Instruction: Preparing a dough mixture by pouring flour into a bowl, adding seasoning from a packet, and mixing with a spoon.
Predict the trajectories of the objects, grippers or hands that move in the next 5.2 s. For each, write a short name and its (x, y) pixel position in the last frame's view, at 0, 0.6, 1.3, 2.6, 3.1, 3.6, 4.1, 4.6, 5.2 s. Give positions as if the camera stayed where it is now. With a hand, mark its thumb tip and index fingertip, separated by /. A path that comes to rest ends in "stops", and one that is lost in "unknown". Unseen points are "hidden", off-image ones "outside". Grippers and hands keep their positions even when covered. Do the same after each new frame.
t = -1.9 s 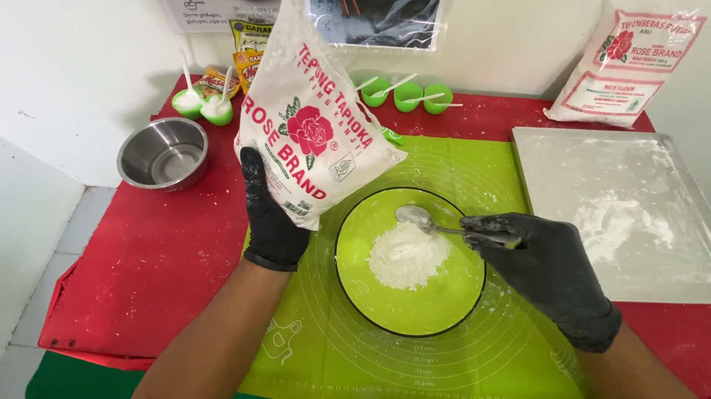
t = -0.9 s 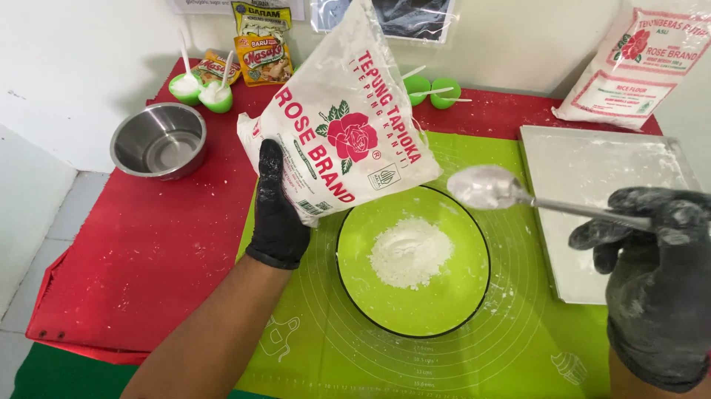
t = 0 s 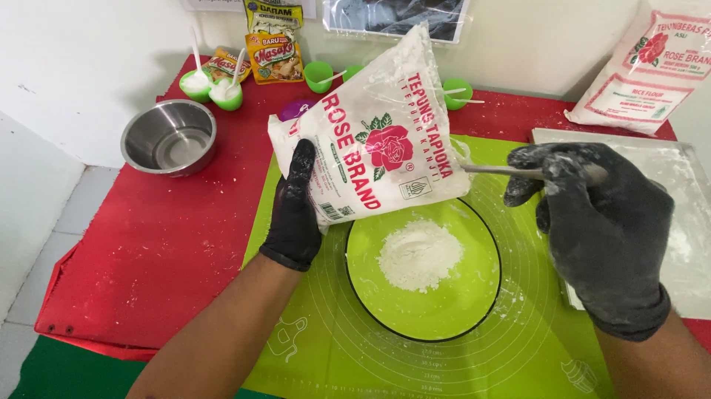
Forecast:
Rose Brand tapioca flour bag: (378, 142) (380, 144) (381, 143) (377, 137) (376, 138) (378, 140) (377, 143) (365, 128) (364, 125)
metal spoon: (500, 170) (481, 161) (478, 157) (486, 152) (500, 154) (520, 161) (552, 187) (496, 239) (456, 247)
left hand: (308, 151)/(323, 131) (317, 151)/(330, 140) (317, 149)/(332, 140) (308, 149)/(319, 137) (310, 148)/(319, 139) (308, 148)/(315, 134) (306, 147)/(318, 133) (292, 142)/(313, 122) (283, 144)/(306, 120)
right hand: (554, 151)/(527, 163) (509, 140)/(487, 153) (504, 135)/(481, 145) (531, 125)/(504, 133) (556, 127)/(525, 134) (582, 129)/(548, 138) (623, 154)/(586, 167) (545, 227)/(522, 232) (510, 290)/(497, 272)

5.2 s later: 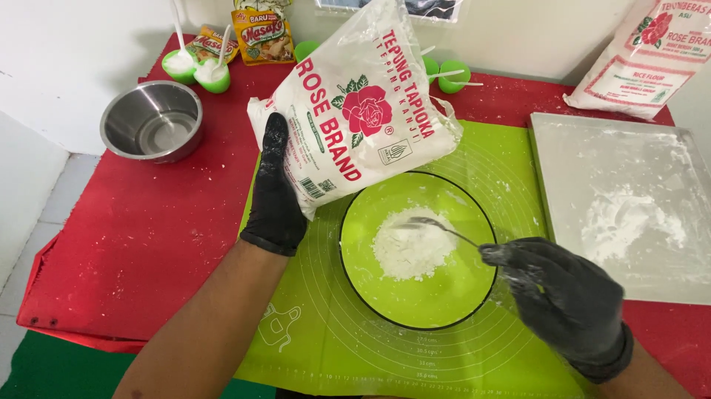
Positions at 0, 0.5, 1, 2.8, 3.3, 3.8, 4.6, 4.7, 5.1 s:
Rose Brand tapioca flour bag: (361, 107) (361, 106) (343, 100) hidden (575, 41) (565, 43) (547, 46) stops
metal spoon: (458, 235) (459, 262) (462, 208) (457, 237) stops
left hand: (276, 127)/(300, 102) (279, 125)/(301, 102) (262, 123)/(303, 95) (248, 130)/(284, 100) (235, 140)/(275, 110) (249, 139)/(285, 111) (298, 138)/(322, 124) (306, 140)/(326, 127) (259, 139)/(280, 125)
right hand: (512, 278)/(499, 260) (522, 318)/(497, 281) (508, 205)/(489, 192) unknown

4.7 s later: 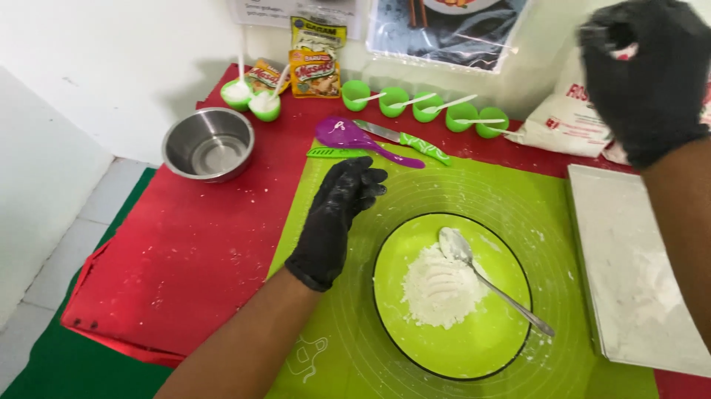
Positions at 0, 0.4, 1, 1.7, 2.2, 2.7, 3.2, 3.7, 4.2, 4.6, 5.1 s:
small green cup of white powder: (265, 106) (265, 106) (260, 107) (277, 99) (418, 201) (425, 237) (423, 237) (424, 238) (424, 237) (422, 233) (406, 203)
white plastic spoon: (279, 83) (279, 83) (278, 86) (301, 81) (473, 173) (470, 224) (491, 240) (487, 222) (477, 220) (483, 215) (511, 241)
left hand: (350, 175)/(368, 163) (307, 170)/(326, 158) (293, 172)/(307, 154) (288, 170)/(295, 154) (368, 201)/(393, 169) (414, 260)/(422, 207) (419, 265)/(429, 216) (421, 264)/(427, 219) (420, 264)/(426, 218) (418, 258)/(423, 213) (404, 227)/(402, 186)
right hand: (595, 30)/(594, 35) (311, 126)/(322, 86) (256, 124)/(281, 70) (272, 118)/(286, 68) (415, 235)/(416, 174) (426, 274)/(438, 201) (491, 237)/(493, 227) (498, 200)/(490, 202) (488, 197)/(477, 210) (499, 194)/(484, 199) (525, 215)/(508, 222)

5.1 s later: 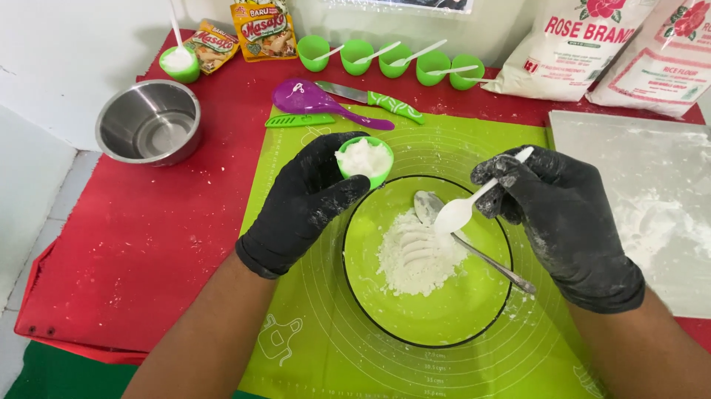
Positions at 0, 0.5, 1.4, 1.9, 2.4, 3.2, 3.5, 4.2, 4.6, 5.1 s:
small green cup of white powder: (364, 161) (363, 159) (383, 181) (384, 182) (380, 177) (363, 153) (354, 146) (328, 122) (276, 57) (223, 71)
white plastic spoon: (480, 192) (472, 224) (469, 155) (444, 151) (465, 144) (486, 138) (380, 112) (355, 78) (295, 13) (224, 48)
left hand: (364, 187)/(360, 142) (364, 187)/(356, 140) (381, 209)/(383, 159) (381, 209)/(382, 159) (378, 203)/(376, 155) (365, 181)/(354, 138) (354, 172)/(346, 130) (322, 143)/(319, 104) (240, 134)/(255, 123) (255, 142)/(262, 131)
right hand: (495, 161)/(478, 171) (466, 215)/(464, 220) (499, 127)/(479, 132) (471, 130)/(454, 137) (487, 114)/(472, 125) (514, 124)/(494, 119) (388, 90)/(408, 117) (319, 164)/(296, 98) (262, 93)/(238, 27) (204, 85)/(201, 39)

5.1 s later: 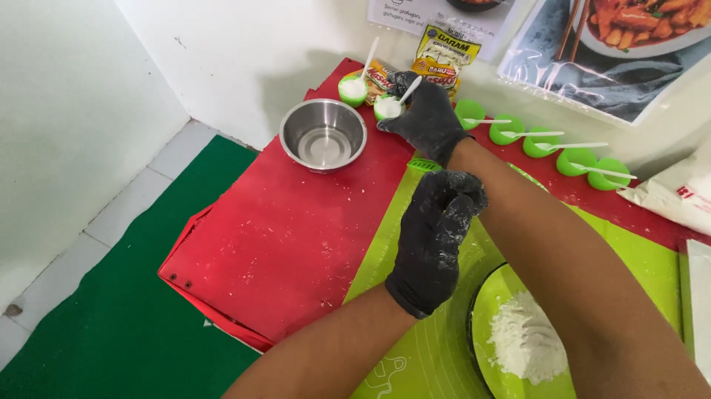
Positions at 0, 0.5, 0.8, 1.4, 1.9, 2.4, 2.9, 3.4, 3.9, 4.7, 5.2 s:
orange Masako seasoning packet: (435, 75) (435, 75) (435, 75) (436, 75) (508, 154) (535, 195) (500, 163) (498, 167) (514, 183) (558, 206) (543, 243)
white plastic spoon: (602, 171) (602, 171) (602, 171) (602, 171) (602, 171) (602, 171) (602, 171) (608, 175) (669, 220) (699, 343) outside
left hand: (462, 197)/(470, 189) (469, 200)/(478, 192) (462, 198)/(471, 189) (456, 191)/(462, 183) (469, 186)/(467, 165) (485, 204)/(483, 191) (470, 187)/(469, 175) (470, 185)/(469, 178) (483, 198)/(480, 189) (530, 211)/(533, 201) (517, 237)/(518, 226)
right hand: (378, 117)/(390, 80) (408, 117)/(422, 87) (448, 73)/(448, 44) (461, 57)/(463, 59) (560, 135)/(567, 164) (610, 194)/(620, 214) (708, 156)/outside (625, 178)/(624, 166) (699, 229)/(687, 236) (688, 348)/(690, 325) (676, 351)/(682, 331)

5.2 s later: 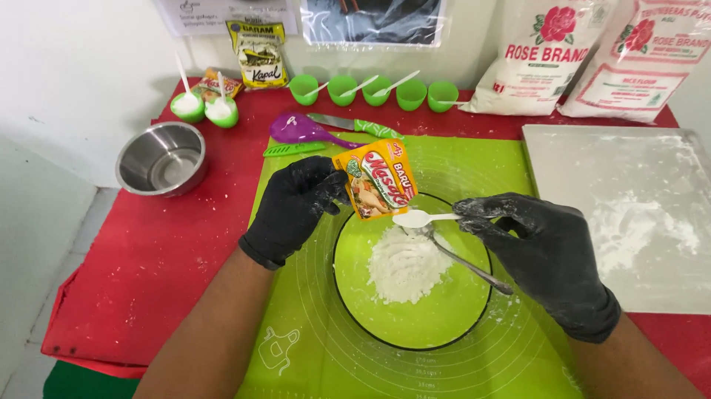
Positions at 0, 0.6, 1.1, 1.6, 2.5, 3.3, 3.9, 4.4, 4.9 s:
orange Masako seasoning packet: (377, 177) (363, 163) (383, 181) (400, 198) (406, 199) (423, 200) (423, 211) stops
white plastic spoon: (438, 217) (436, 211) (427, 248) (427, 248) (427, 248) (427, 248) (427, 248) hidden hidden
left hand: (341, 181)/(342, 171) (328, 171)/(334, 162) (349, 185)/(352, 175) (363, 199)/(364, 187) (371, 201)/(361, 192) (414, 242)/(409, 223) (407, 245)/(405, 238) stops
right hand: (465, 225)/(464, 206) (468, 213)/(464, 202) (464, 215)/(462, 192) (437, 236)/(443, 207) (436, 224)/(441, 207) (435, 238)/(439, 231) (424, 243)/(428, 242) (428, 240)/(427, 234) (428, 244)/(429, 230)

